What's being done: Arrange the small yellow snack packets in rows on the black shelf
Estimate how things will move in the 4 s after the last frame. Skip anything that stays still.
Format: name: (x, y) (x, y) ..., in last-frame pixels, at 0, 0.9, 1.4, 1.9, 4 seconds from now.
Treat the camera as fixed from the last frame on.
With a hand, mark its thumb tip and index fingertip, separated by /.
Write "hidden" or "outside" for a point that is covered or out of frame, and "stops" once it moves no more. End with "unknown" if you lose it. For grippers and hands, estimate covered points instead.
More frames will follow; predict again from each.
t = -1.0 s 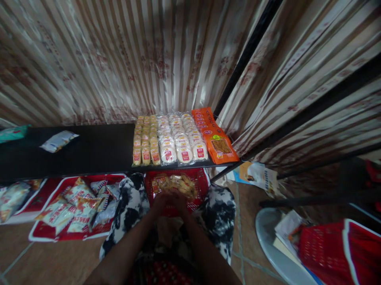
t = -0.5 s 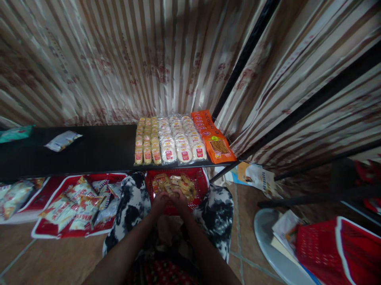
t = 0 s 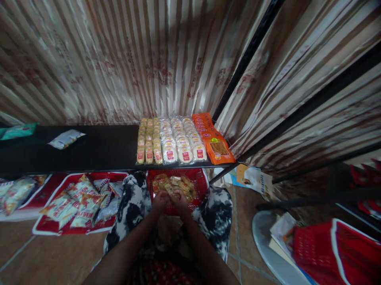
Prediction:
small yellow snack packet: hidden hidden (166, 190) (165, 192) (161, 183)

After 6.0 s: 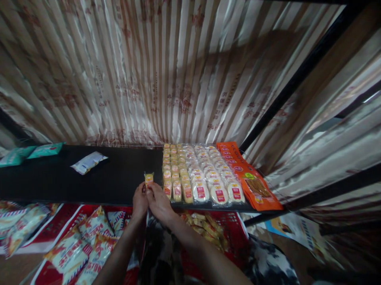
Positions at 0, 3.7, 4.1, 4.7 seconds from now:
small yellow snack packet: (149, 180) hidden hidden (161, 149)
right hand: (150, 190)/(145, 186) (155, 149)/(153, 148) (155, 150)/(152, 148) (159, 153)/(156, 150)

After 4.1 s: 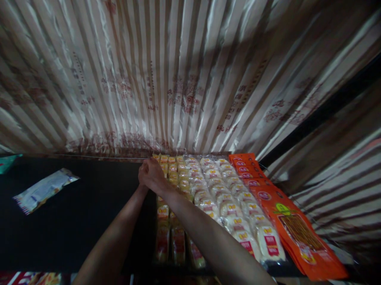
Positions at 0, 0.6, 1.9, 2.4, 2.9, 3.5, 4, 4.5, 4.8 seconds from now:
right hand: (144, 168)/(141, 164) (149, 176)/(145, 170) (192, 279)/(177, 265) outside outside outside/(194, 259) (193, 272)/(190, 239) (180, 225)/(180, 203) (179, 224)/(179, 203)

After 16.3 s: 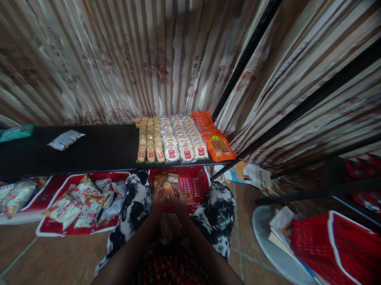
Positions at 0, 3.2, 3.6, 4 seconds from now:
small yellow snack packet: (168, 188) (168, 186) (167, 187) (160, 180)
right hand: (171, 193)/(170, 186) (169, 191)/(169, 184) (172, 188)/(171, 184) (166, 181)/(164, 177)

